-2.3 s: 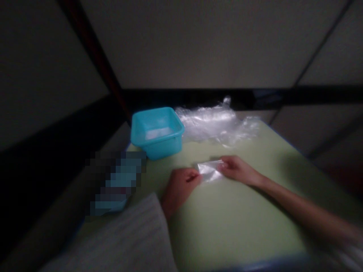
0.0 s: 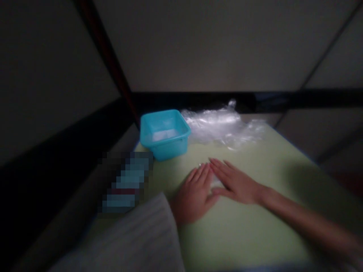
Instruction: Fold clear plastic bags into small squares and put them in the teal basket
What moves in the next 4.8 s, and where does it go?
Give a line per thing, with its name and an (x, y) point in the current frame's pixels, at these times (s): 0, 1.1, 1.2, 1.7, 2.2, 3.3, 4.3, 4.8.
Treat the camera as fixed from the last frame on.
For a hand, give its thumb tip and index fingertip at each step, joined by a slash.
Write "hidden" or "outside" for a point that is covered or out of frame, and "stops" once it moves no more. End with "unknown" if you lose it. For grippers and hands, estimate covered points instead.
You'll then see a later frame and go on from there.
clear plastic bag: (214, 178) (218, 172) (217, 172) (222, 171) (218, 174) (197, 141) (209, 137) (213, 143)
teal plastic basket: (165, 134) (165, 134) (165, 134) (165, 134) (164, 129) (202, 149) (202, 153) (203, 155)
left hand: (218, 195)/(215, 171) (209, 178)/(207, 186) (209, 178)/(209, 184) (198, 165)/(201, 165) (174, 148)/(176, 136) (199, 193)/(208, 187) (197, 195)/(206, 191) (199, 196)/(207, 190)
right hand: (215, 193)/(209, 166) (226, 168)/(227, 161) (223, 173)/(225, 159) (223, 169)/(227, 159) (220, 170)/(223, 162) (209, 129)/(210, 131) (215, 131)/(203, 120) (220, 135)/(209, 137)

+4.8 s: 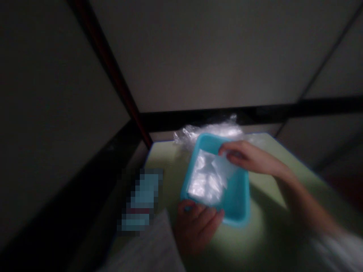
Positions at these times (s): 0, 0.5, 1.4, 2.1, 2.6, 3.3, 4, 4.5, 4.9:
clear plastic bag: (225, 165) (214, 170) (212, 182) stops
teal plastic basket: (217, 179) (220, 182) (224, 186) stops
left hand: (216, 222)/(223, 214) (217, 229)/(225, 222) (221, 231)/(228, 225) (222, 232)/(229, 223) (223, 229)/(229, 223) (222, 228)/(229, 222) (219, 227)/(225, 223) (219, 223)/(225, 221) (218, 230)/(225, 224)
right hand: (231, 158)/(221, 160) (220, 166)/(216, 170) (218, 176)/(207, 180) (214, 177)/(208, 181) (219, 183)/(206, 192) (223, 199)/(212, 208) (224, 205)/(214, 210) (221, 200)/(213, 209) (219, 204)/(212, 206)

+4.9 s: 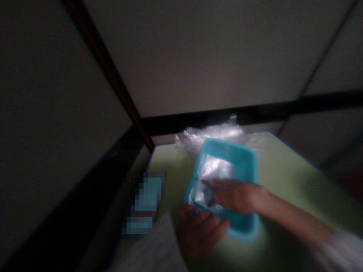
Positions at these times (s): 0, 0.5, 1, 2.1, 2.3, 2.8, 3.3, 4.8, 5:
clear plastic bag: (213, 184) (214, 183) (212, 184) (211, 183) (210, 183) (204, 174) (191, 159) (177, 157) (177, 157)
teal plastic basket: (223, 187) (222, 188) (220, 186) (218, 185) (217, 185) (206, 172) (190, 154) (176, 156) (176, 156)
clear plastic bag: hidden hidden hidden hidden hidden hidden (238, 149) (228, 196) (241, 196)
left hand: (219, 231)/(227, 226) (219, 231)/(227, 225) (217, 228)/(225, 222) (217, 226)/(223, 221) (216, 225)/(223, 220) (207, 207)/(213, 202) (197, 177)/(199, 174) (214, 194)/(206, 169) (221, 193)/(220, 198)
right hand: (221, 205)/(214, 207) (225, 202)/(213, 210) (232, 195)/(219, 204) (231, 193)/(228, 197) (231, 190)/(229, 196) (224, 177)/(216, 180) (231, 155)/(224, 154) (239, 192)/(238, 195) (246, 175)/(249, 181)

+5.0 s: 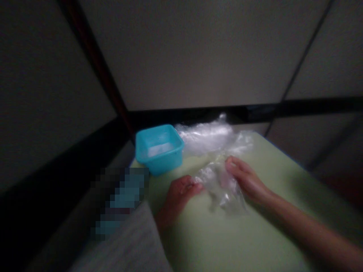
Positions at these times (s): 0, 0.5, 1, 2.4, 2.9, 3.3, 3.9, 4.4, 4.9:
clear plastic bag: (220, 186) (214, 203) (216, 217) (208, 194) (213, 194) (214, 191) (213, 190) (215, 189) (220, 188)
left hand: (201, 184)/(200, 190) (199, 188)/(191, 164) (202, 197)/(196, 167) (179, 177)/(181, 166) (206, 206)/(210, 187) (204, 205)/(209, 186) (205, 212)/(208, 186) (208, 216)/(209, 187) (175, 166)/(206, 178)
right hand: (225, 165)/(228, 172) (224, 183)/(220, 162) (219, 191)/(212, 158) (228, 203)/(215, 187) (228, 211)/(230, 217) (228, 227)/(212, 216) (227, 197)/(220, 199) (233, 204)/(230, 207) (231, 170)/(233, 167)

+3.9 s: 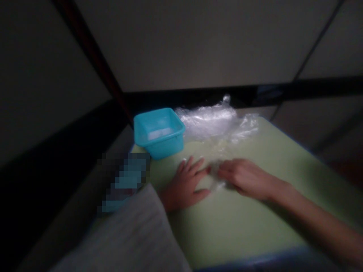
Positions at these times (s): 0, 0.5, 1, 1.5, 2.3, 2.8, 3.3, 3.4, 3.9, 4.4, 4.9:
clear plastic bag: (214, 174) (217, 173) (222, 172) (226, 188) (225, 187) (225, 191) (224, 191) (225, 191) (226, 191) (226, 189) (223, 193)
left hand: (207, 194)/(210, 171) (209, 198)/(211, 171) (176, 151)/(208, 163) (186, 166)/(183, 154) (205, 190)/(211, 172) (208, 196)/(211, 171) (209, 198)/(210, 173) (210, 198)/(211, 175) (206, 187)/(207, 174) (205, 187)/(210, 178) (203, 182)/(207, 164)
right hand: (229, 181)/(221, 182) (235, 187)/(232, 190) (234, 155)/(235, 152) unknown

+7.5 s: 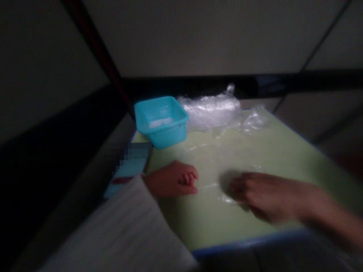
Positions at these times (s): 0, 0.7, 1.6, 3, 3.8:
clear plastic bag: (222, 171) (219, 164) (222, 163) (225, 185) (223, 189)
left hand: (196, 192)/(196, 185) (195, 185)/(202, 169) (205, 186)/(210, 167) (231, 227)/(239, 206) (195, 165)/(195, 148)

